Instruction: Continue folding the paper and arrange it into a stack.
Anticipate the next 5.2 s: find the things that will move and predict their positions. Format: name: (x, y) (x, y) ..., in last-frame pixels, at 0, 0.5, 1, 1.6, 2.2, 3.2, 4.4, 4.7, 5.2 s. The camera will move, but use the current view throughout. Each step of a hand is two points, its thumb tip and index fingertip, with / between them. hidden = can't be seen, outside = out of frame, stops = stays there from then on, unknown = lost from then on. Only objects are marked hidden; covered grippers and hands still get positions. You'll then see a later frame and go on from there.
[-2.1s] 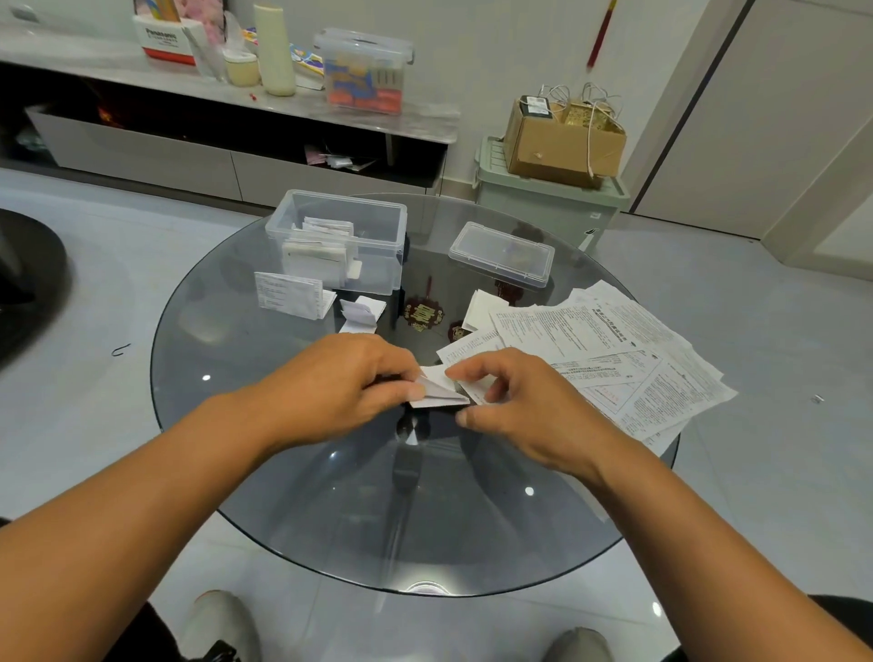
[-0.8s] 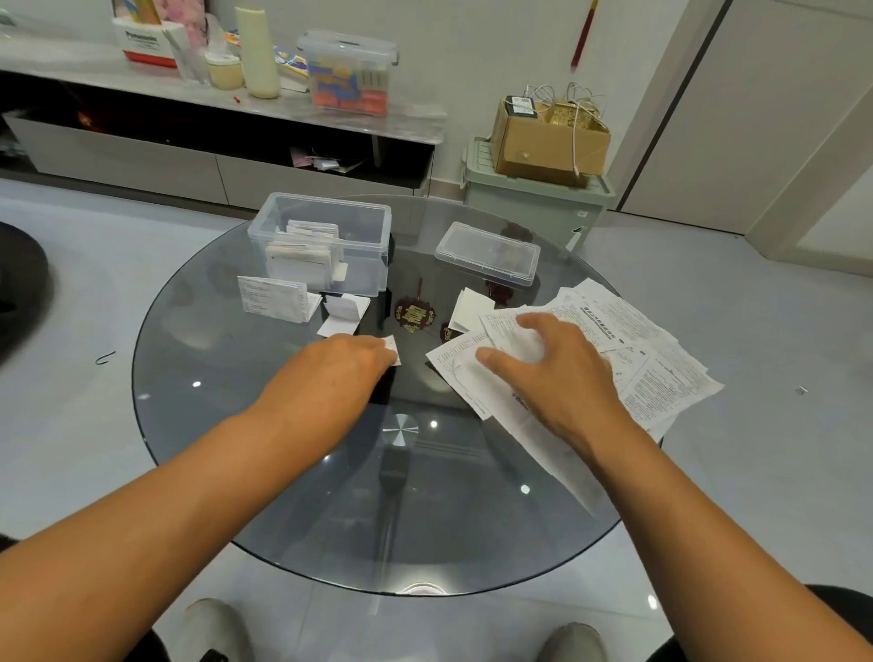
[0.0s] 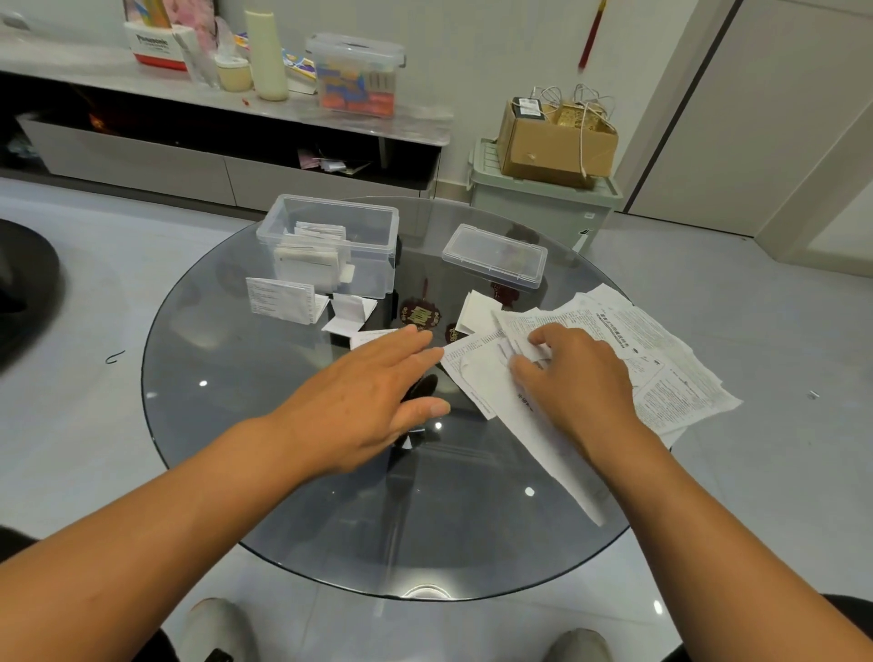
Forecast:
small folded white paper: (371, 340) (371, 340) (371, 340) (371, 340) (371, 340) (371, 340) (375, 334) (374, 345) (387, 365)
white paper slip: hidden (541, 385) (535, 390) (463, 385) (478, 387) (452, 385) (453, 396) (454, 388) (409, 404)
left hand: (443, 400)/(443, 337) (441, 400)/(441, 340) (442, 393)/(447, 334) (425, 420)/(413, 417) (446, 415)/(422, 417) (441, 419)/(457, 344) (395, 330)/(380, 322) (367, 345)/(362, 340) (398, 374)/(396, 340)
right hand: (519, 353)/(529, 339) (512, 357)/(523, 340) (534, 335)/(525, 355) (460, 412)/(447, 403) (474, 400)/(486, 388) (444, 414)/(463, 399) (453, 406)/(487, 417) (450, 407)/(471, 374) (435, 411)/(438, 338)

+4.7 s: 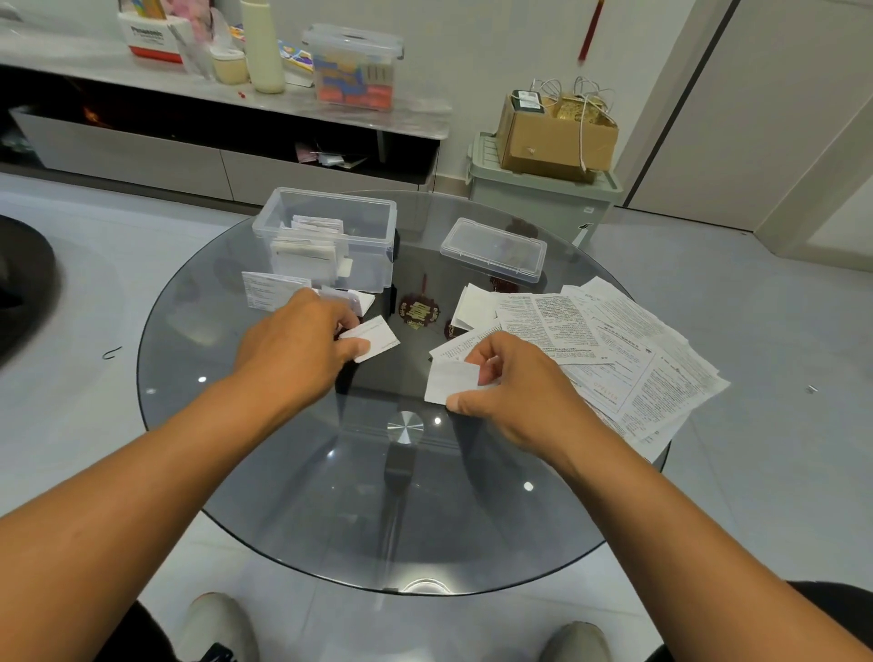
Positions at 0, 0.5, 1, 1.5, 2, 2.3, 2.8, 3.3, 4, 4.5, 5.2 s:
small folded white paper: (371, 338) (388, 360) (401, 361) (403, 362) (397, 364) (399, 359) (405, 366) (413, 373) (419, 374) (425, 375) hidden
white paper slip: (453, 382) (408, 399) (399, 413) (395, 409) (385, 421) (388, 416) (409, 376) (418, 382) (424, 383) (429, 383) (421, 322)
creased folded white paper: (348, 300) (348, 300) (348, 300) (348, 300) (348, 300) (348, 300) (348, 300) (348, 300) (370, 301) (379, 323) (399, 333)
left hand: (365, 339)/(360, 334) (396, 369)/(394, 334) (413, 383)/(397, 357) (406, 413)/(390, 371) (382, 404)/(384, 378) (378, 412)/(379, 389) (410, 392)/(405, 362) (331, 316)/(334, 259) (361, 304)/(366, 310) (381, 332)/(377, 326) (405, 341)/(412, 337)
right hand: (448, 402)/(470, 368) (434, 406)/(437, 333) (416, 406)/(422, 375) (399, 387)/(422, 389) (382, 426)/(410, 408) (398, 417)/(406, 390) (412, 372)/(407, 329) (402, 394)/(414, 350) (409, 411)/(425, 368) (410, 414)/(435, 380) (417, 319)/(407, 311)

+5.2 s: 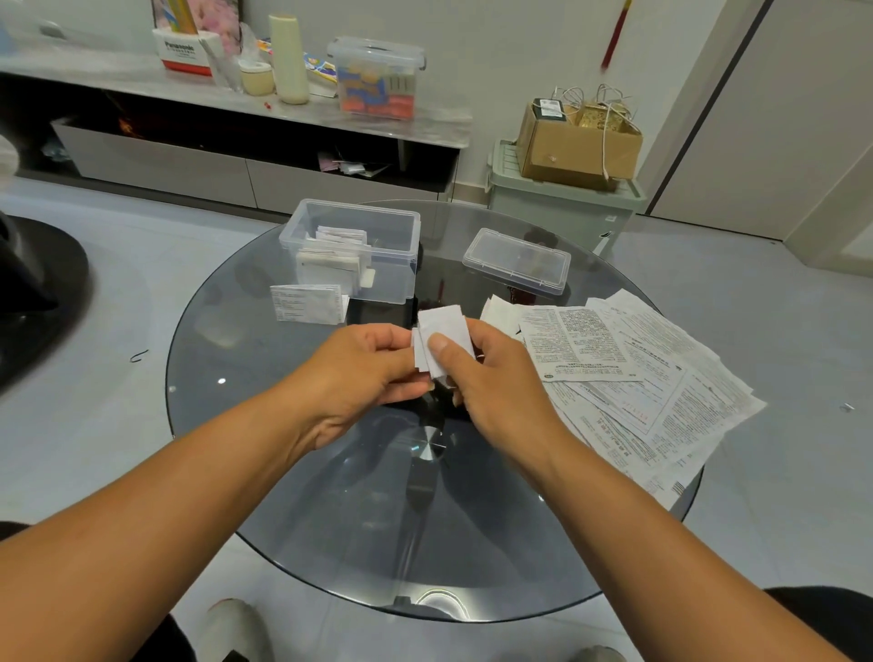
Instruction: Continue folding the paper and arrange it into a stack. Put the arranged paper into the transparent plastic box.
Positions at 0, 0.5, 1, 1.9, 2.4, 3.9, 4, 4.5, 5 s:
clear plastic box: (352, 250) (352, 250) (352, 250) (352, 250) (352, 250) (414, 357) (414, 356) (410, 352) (398, 363)
white paper slip: (445, 336) (440, 357) (434, 369) (415, 375) (410, 379) (446, 280) (442, 286) (421, 303) hidden
folded printed paper: (308, 304) (308, 304) (330, 309) (387, 381) (404, 389) hidden hidden hidden hidden
left hand: (428, 355)/(435, 351) (369, 311)/(359, 283) (322, 305)/(324, 307) (396, 405)/(398, 340) (415, 401)/(413, 381) (394, 430)/(419, 311) (397, 428)/(417, 313) (387, 421)/(413, 341) (365, 404)/(393, 368)
right hand: (441, 334)/(431, 325) (448, 352)/(456, 366) (434, 367)/(444, 377) (421, 380)/(422, 369) (417, 389)/(404, 334) (461, 289)/(460, 284) (455, 295)/(456, 288) (437, 317)/(438, 316) (421, 334)/(413, 339)

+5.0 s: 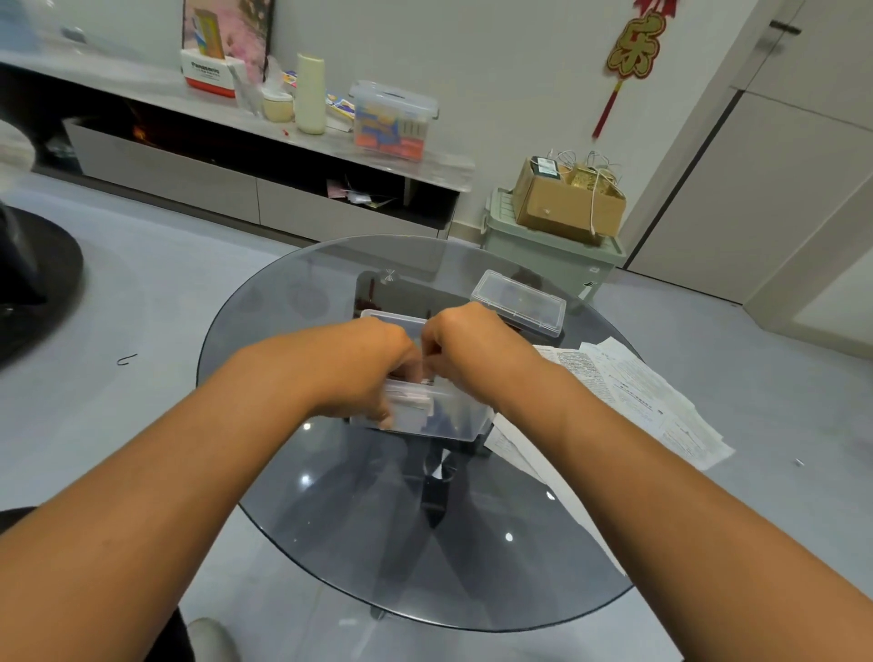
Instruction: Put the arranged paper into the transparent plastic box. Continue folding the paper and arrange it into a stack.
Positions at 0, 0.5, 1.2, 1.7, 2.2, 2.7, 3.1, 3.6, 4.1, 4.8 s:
clear plastic box: (423, 388) (421, 388) (409, 308) (389, 285) stops
folded white paper square: (507, 355) (507, 355) (507, 355) (507, 355) (502, 356) (415, 383) (416, 380) (407, 381) (418, 344) (418, 344)
folded white paper slip: hidden hidden hidden hidden hidden (505, 351) (492, 353) (457, 353) (395, 378) (417, 337)
left hand: (389, 423)/(415, 392) (400, 422)/(415, 361) (373, 339)/(404, 285) (348, 331)/(400, 257) (446, 378)/(471, 320) (404, 380)/(414, 331) (422, 407)/(413, 338) (394, 403)/(405, 323) (364, 354)/(382, 327) (446, 323)/(455, 293)
right hand: (439, 362)/(433, 366) (418, 353)/(425, 370) (491, 360)/(502, 344) (536, 381)/(542, 388) (513, 360)/(508, 374) (440, 372)/(437, 394) (511, 348)/(501, 367) (472, 345)/(458, 345) (426, 372)/(430, 402) (452, 366)/(424, 353)

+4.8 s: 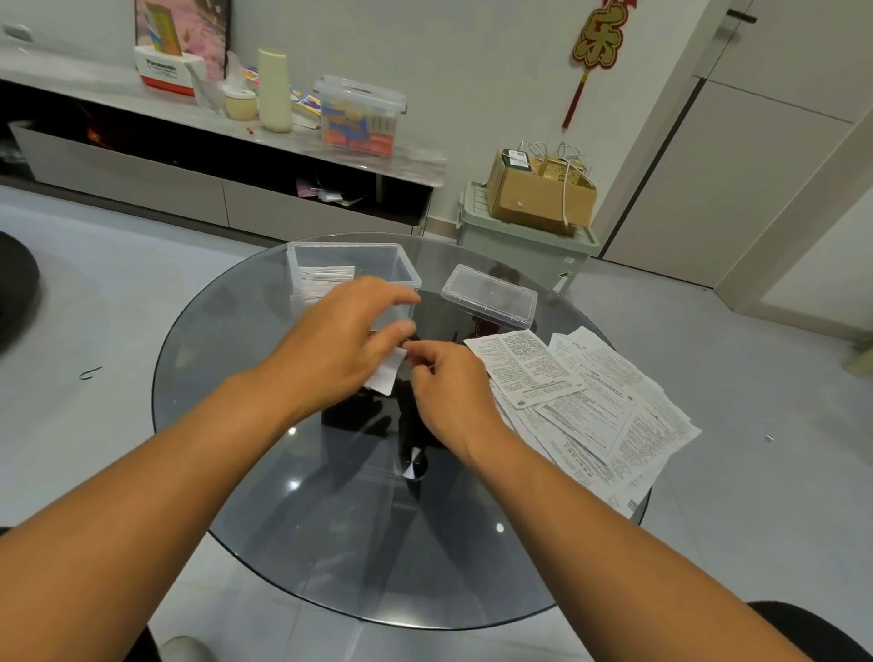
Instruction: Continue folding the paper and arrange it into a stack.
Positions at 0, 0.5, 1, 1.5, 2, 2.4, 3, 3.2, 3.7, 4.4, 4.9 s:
folded white paper square: (375, 343) (375, 343) (375, 343) (375, 343) (375, 343) (375, 343) (375, 343) (375, 343) (375, 343) (372, 353) (402, 380)
folded white paper slip: (387, 371) (387, 371) (387, 371) (387, 371) (387, 371) (387, 371) (387, 371) (387, 371) (387, 371) (387, 349) (419, 395)
small printed paper sheet: (525, 369) (514, 346) (454, 384) (454, 401) (443, 402) (438, 411) (432, 410) (433, 412) (439, 406) (459, 351) (419, 369)
left hand: (410, 320)/(419, 289) (366, 361)/(409, 335) (418, 402)/(412, 410) (430, 402)/(435, 340) (439, 412)/(437, 368) (418, 426)/(419, 411) (417, 395)/(419, 383) (426, 413)/(424, 392) (437, 424)/(426, 385) (376, 359)/(371, 342) (403, 399)/(411, 346)
right hand: (421, 363)/(393, 351) (512, 365)/(506, 381) (464, 418)/(451, 400) (470, 399)/(500, 372) (473, 363)/(456, 394) (443, 415)/(438, 409) (436, 408)/(456, 428) (431, 414)/(447, 389) (432, 409)/(432, 385) (466, 357)/(455, 349) (424, 369)/(420, 369)

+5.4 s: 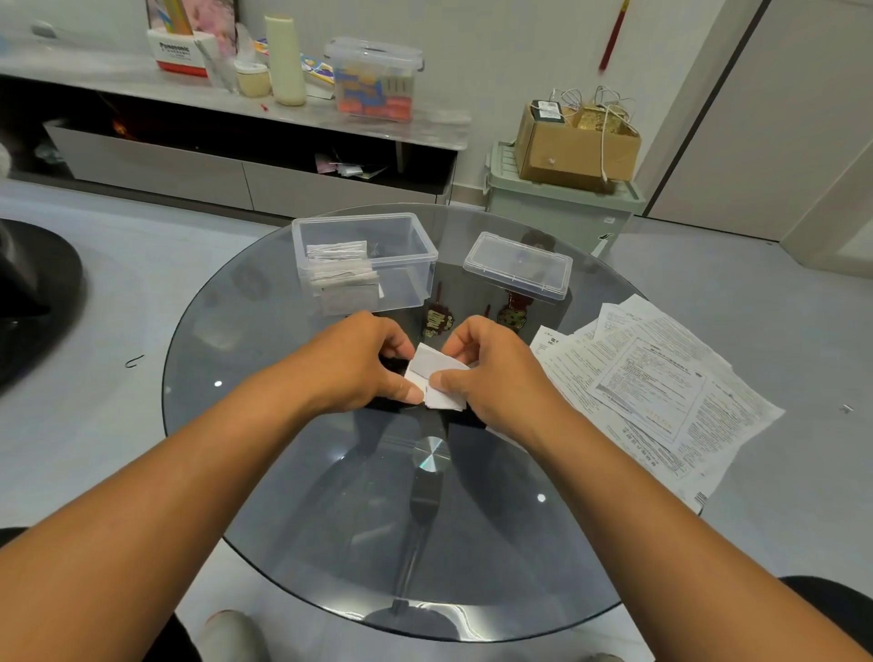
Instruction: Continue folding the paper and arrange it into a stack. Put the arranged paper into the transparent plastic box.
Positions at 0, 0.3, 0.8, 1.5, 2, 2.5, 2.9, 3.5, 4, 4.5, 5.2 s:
clear plastic box: (364, 261) (364, 261) (364, 261) (364, 261) (364, 261) (364, 261) (367, 263) (443, 356) (446, 352) (442, 350) (437, 358)
folded white paper square: (436, 397) (425, 375) hidden hidden hidden hidden hidden hidden hidden hidden hidden
small printed paper sheet: (436, 367) (441, 338) (429, 353) (445, 359) (435, 358) (431, 355) (471, 311) (502, 265) (481, 293) (447, 314) hidden
left hand: (425, 397)/(416, 357) (420, 386)/(418, 340) (419, 359)/(422, 355) (442, 375)/(431, 383) (431, 363)/(435, 291) (434, 364)/(443, 277) (336, 271)/(352, 246) (414, 377)/(429, 356) (440, 408)/(448, 295) (439, 399)/(436, 344) (412, 381)/(429, 332)
right hand: (433, 375)/(446, 353) (443, 348)/(441, 332) (451, 352)/(435, 344) (444, 363)/(448, 326) (447, 374)/(421, 313) (437, 372)/(443, 358) (479, 307)/(483, 319) (503, 266)/(504, 260) (481, 293)/(483, 294) (469, 303)/(475, 322) (442, 326)/(431, 336)

